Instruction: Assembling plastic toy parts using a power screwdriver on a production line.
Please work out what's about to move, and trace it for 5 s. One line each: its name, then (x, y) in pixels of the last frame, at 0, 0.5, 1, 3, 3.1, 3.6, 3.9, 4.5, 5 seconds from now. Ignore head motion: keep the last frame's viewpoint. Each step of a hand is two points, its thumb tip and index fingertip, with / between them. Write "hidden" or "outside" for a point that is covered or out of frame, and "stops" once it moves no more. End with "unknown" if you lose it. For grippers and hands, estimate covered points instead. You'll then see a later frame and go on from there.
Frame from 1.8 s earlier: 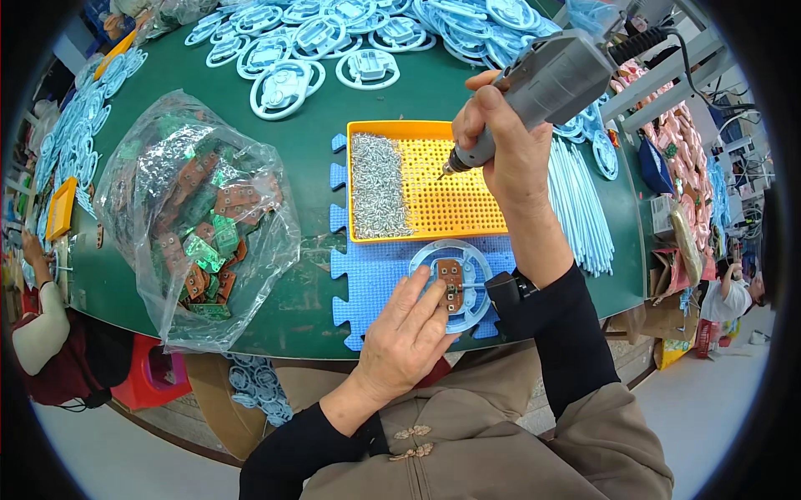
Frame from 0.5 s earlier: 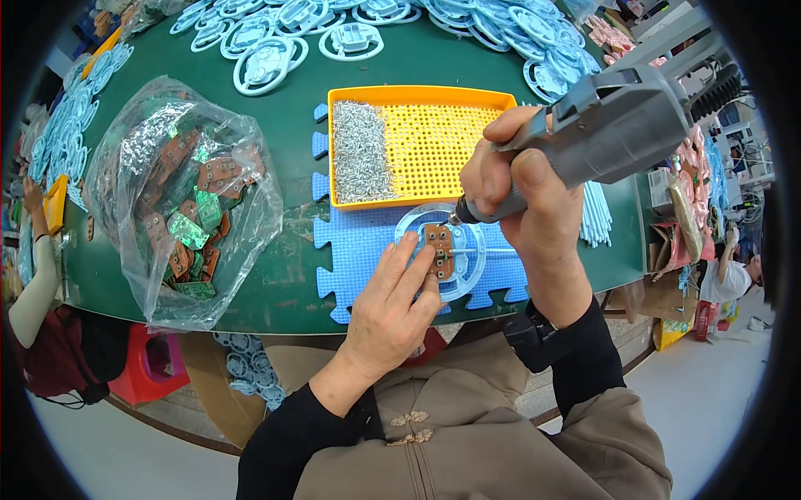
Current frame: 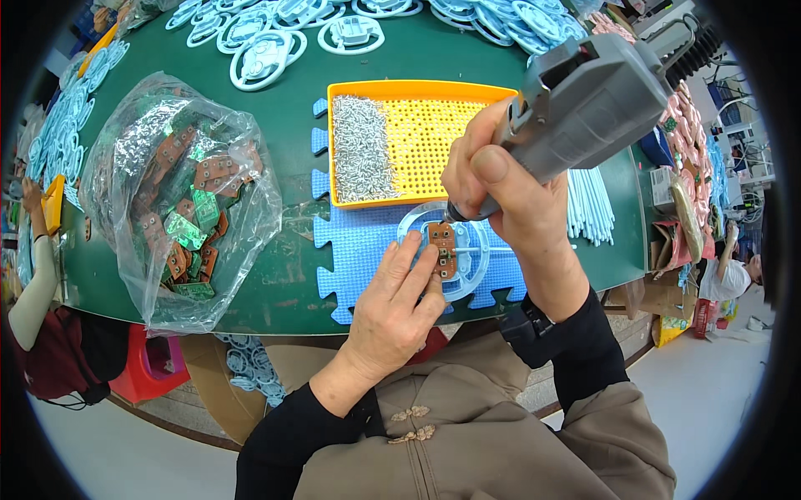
gray power screwdriver: (569, 119) (543, 94) (541, 47) (605, 238) (605, 239) (593, 264) (596, 242) (513, 46) (512, 48)
left hand: (437, 292)/(430, 286) (438, 307)/(435, 284) (443, 308)/(438, 279) (437, 295)/(434, 263) (437, 295)/(434, 263) (437, 294)/(432, 261) (436, 293)/(433, 261) (426, 303)/(420, 273) (426, 304)/(422, 275)
right hand: (473, 149)/(473, 151) (458, 136)/(461, 146) (477, 36)/(449, 29) (529, 276)/(495, 207) (527, 278)/(494, 208) (455, 311)/(478, 261) (476, 292)/(481, 241) (442, 36)/(439, 33) (447, 36)/(444, 37)

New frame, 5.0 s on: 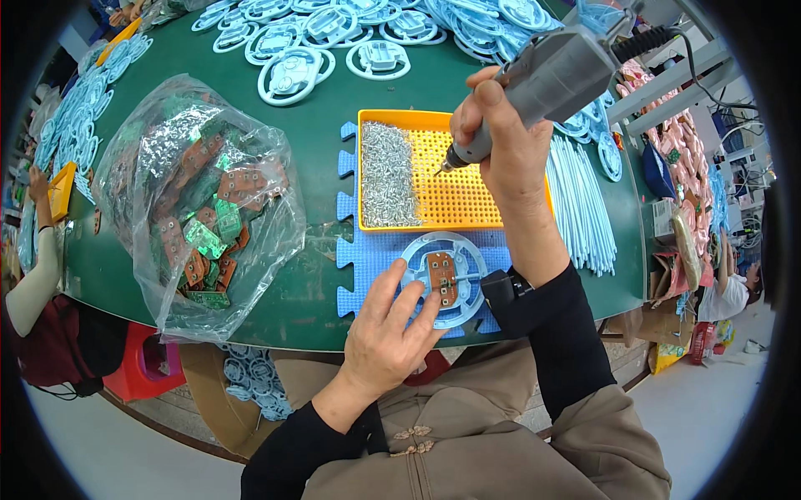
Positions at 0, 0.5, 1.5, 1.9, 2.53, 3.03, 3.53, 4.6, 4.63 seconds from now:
gray power screwdriver: (536, 92) (618, 301) (604, 313) (595, 311) (583, 322) (654, 182) (618, 170) (475, 46) (475, 46)
blue toy steering wheel cover: (289, 75) (289, 75) (289, 75) (289, 75) (289, 75) (289, 75) (296, 67) (321, 308) (319, 308)
left hand: (436, 326)/(435, 298) (434, 316)/(439, 285) (431, 318)/(433, 288) (432, 319)/(434, 289) (441, 318)/(436, 288) (434, 325)/(435, 286) (297, 89)/(293, 54) (332, 322)/(305, 290) (331, 321)/(303, 290)
right hand: (479, 79)/(474, 76) (577, 324)/(525, 238) (544, 329)/(520, 256) (510, 322)/(506, 265) (480, 335)/(496, 304) (582, 215)/(577, 149) (556, 220)/(553, 142) (499, 269)/(511, 238) (492, 278)/(504, 250)

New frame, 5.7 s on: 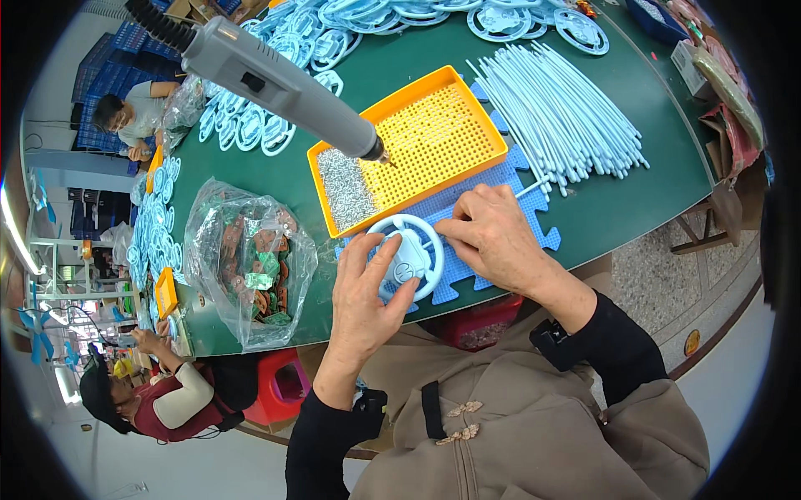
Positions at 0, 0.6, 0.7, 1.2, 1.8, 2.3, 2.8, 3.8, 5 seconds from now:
gray power screwdriver: (282, 90) (282, 90) (282, 90) (282, 90) (282, 90) (282, 90) (282, 90) (340, 65) (434, 35)
blue toy steering wheel base with rod and circuit board: (408, 261) (408, 261) (408, 261) (408, 261) (405, 262) (377, 307) (400, 359) (407, 275) (414, 246)
blue toy steering wheel cover: (404, 256) (406, 256) (404, 256) (406, 255) (407, 254) (378, 281) (410, 324) hidden hidden
left hand: (409, 283)/(397, 238) (406, 284)/(399, 239) (406, 286)/(397, 240) (407, 283)/(401, 237) (426, 292)/(404, 237) (389, 330)/(373, 267) (427, 358)/(372, 318) (406, 257)/(396, 235) (435, 281)/(400, 229)
right hand: (452, 239)/(445, 231) (452, 240)/(446, 231) (452, 241)/(444, 231) (453, 238)/(447, 230) (447, 234)/(420, 220) (422, 285)/(404, 239) (423, 365)/(412, 323) (308, 139)/(313, 75) (377, 55)/(391, 57)

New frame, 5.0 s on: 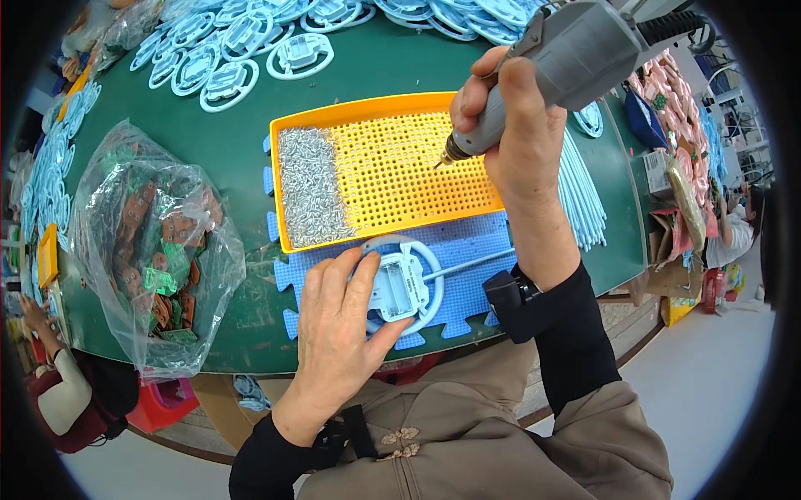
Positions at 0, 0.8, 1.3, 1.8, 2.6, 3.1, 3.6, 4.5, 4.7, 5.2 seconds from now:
gray power screwdriver: (548, 77) (586, 84) (556, 72) (606, 76) (576, 166) (541, 145) (617, 122) (577, 84) (595, 78) (614, 253)
right hand: (506, 63)/(471, 62) (548, 78)/(503, 48) (501, 60)/(476, 60) (600, 58)/(515, 30) (484, 256)/(438, 181) (418, 249)/(419, 204) (545, 209)/(469, 120) (537, 79)/(501, 66) (576, 79)/(514, 48) (590, 381)/(480, 236)

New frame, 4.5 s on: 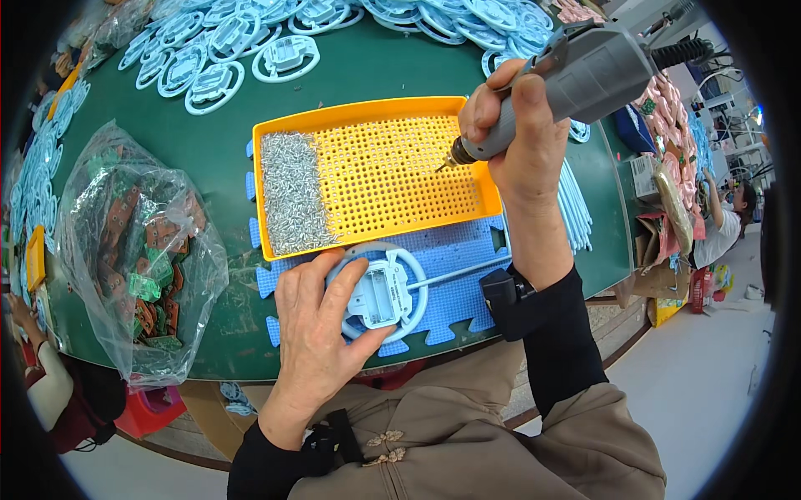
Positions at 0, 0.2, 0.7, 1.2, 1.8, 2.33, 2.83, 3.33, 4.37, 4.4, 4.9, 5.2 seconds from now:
gray power screwdriver: (566, 90) (587, 89) (594, 322) (580, 331) (576, 289) (566, 88) (555, 92) (555, 86) (597, 266) (595, 265) (576, 247) (574, 234)
left hand: (382, 328)/(361, 265) (383, 325)/(360, 266) (380, 315)/(361, 259) (384, 314)/(363, 258) (383, 316)/(364, 258) (378, 326)/(366, 262) (381, 328)/(370, 267) (413, 334)/(397, 273) (418, 308)/(417, 282) (418, 308)/(417, 281) (416, 309)/(416, 265) (421, 312)/(419, 282)
right hand: (526, 86)/(488, 72) (566, 87)/(503, 53) (573, 399)/(463, 248) (480, 386)/(449, 272) (456, 367)/(438, 276) (536, 78)/(486, 56) (524, 81)/(484, 72) (515, 75)/(484, 71) (557, 337)/(475, 219) (553, 337)/(475, 221) (498, 312)/(467, 240) (514, 295)/(470, 237)

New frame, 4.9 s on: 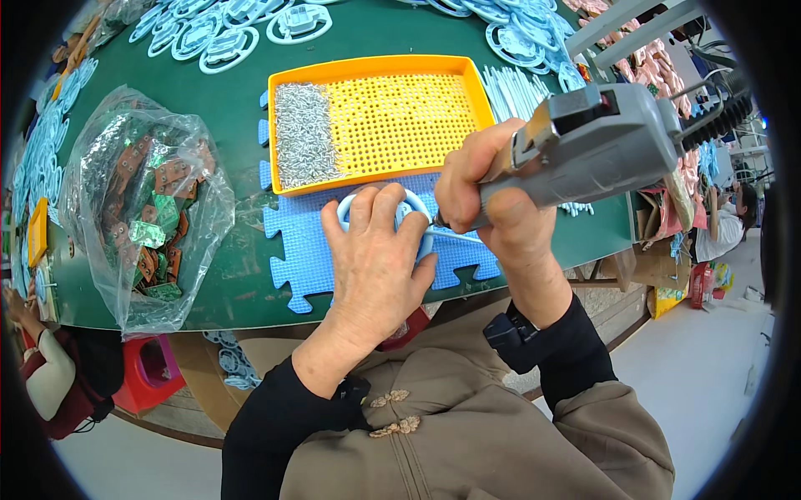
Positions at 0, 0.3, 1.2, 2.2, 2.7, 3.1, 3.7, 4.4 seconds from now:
gray power screwdriver: (573, 152) (570, 140) (545, 35) (545, 145) (475, 130) (359, 210) (431, 178) (425, 7)
blue toy steering wheel base with rod and circuit board: (389, 227) (390, 228) (428, 238) (426, 241) (416, 251) (441, 225) (432, 231) (422, 238)
left hand: (421, 255)/(422, 207) (427, 259)/(425, 225) (417, 295)/(397, 208) (412, 286)/(392, 206) (419, 282)/(394, 200) (411, 272)/(404, 223) (416, 281)/(398, 223) (405, 278)/(394, 210)
right hand: (507, 200)/(473, 160) (520, 183)/(475, 156) (515, 21)/(482, 21) (569, 202)/(407, 94) (329, 239)/(358, 188) (302, 284)/(306, 202) (338, 274)/(336, 191) (349, 14)/(344, 22)

